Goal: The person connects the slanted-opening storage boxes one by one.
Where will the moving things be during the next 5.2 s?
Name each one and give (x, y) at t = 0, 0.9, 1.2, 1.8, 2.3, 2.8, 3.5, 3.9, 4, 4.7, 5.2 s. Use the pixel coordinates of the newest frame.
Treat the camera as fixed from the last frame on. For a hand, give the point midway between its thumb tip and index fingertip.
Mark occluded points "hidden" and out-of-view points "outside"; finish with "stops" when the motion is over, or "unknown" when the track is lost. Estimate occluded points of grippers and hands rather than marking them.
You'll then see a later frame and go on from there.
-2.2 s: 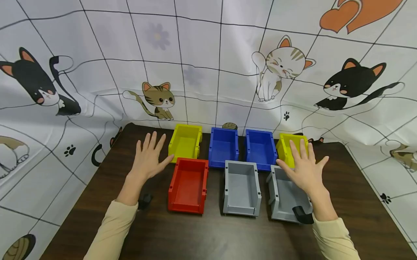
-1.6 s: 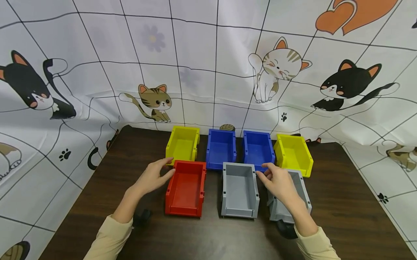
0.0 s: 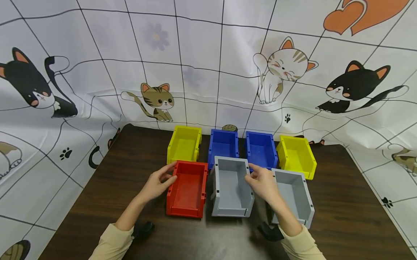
gray storage bin: (233, 187) (226, 185) (225, 185) (225, 186) (224, 186) (223, 188) (222, 190) stops
right hand: (244, 170) (240, 168) (239, 168) (239, 164) (206, 173) unknown

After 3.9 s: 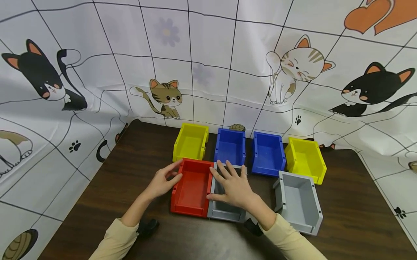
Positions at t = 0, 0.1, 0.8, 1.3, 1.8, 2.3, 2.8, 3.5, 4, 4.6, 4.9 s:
gray storage bin: (298, 203) (298, 203) (298, 203) (298, 203) (298, 203) (298, 203) (298, 203) (298, 202) (296, 199) (280, 192) (274, 191)

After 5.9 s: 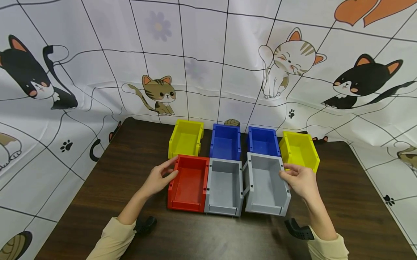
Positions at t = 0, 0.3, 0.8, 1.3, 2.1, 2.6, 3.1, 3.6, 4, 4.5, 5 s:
right hand: (278, 169) (277, 169) (273, 171) (251, 166) (241, 172) stops

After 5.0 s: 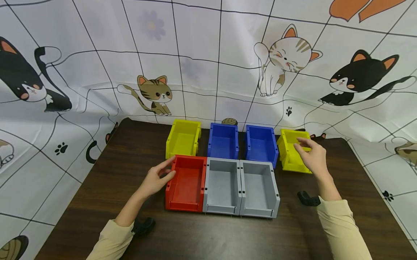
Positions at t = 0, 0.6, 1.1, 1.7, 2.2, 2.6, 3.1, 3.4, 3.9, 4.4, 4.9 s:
yellow storage bin: (297, 151) (297, 151) (297, 151) (300, 152) (308, 154) (308, 162) (303, 176) (301, 182) (301, 183) stops
right hand: (293, 141) (307, 139) (308, 143) (312, 143) (322, 145) (323, 151) (318, 163) (315, 168) (315, 170) (314, 171) (312, 175)

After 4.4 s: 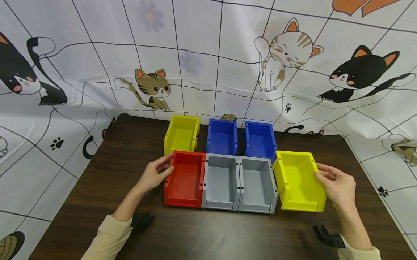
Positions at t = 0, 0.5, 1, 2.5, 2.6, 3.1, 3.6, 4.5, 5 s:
yellow storage bin: (300, 181) (298, 182) (297, 183) hidden hidden hidden hidden (293, 188) (285, 185)
right hand: (313, 168) (310, 172) (281, 165) unknown

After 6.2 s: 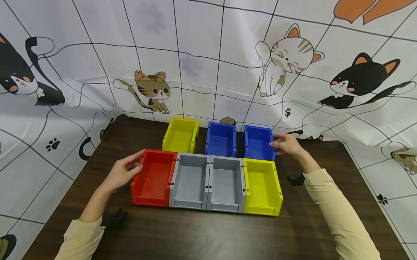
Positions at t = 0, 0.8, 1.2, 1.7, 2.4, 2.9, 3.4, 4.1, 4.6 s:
blue storage bin: (259, 144) (273, 149) (292, 154) (305, 165) (303, 180) (302, 183) stops
right hand: (268, 140) (283, 142) (303, 147) (316, 156) (315, 168) (314, 170) (315, 170) (310, 171) (294, 161)

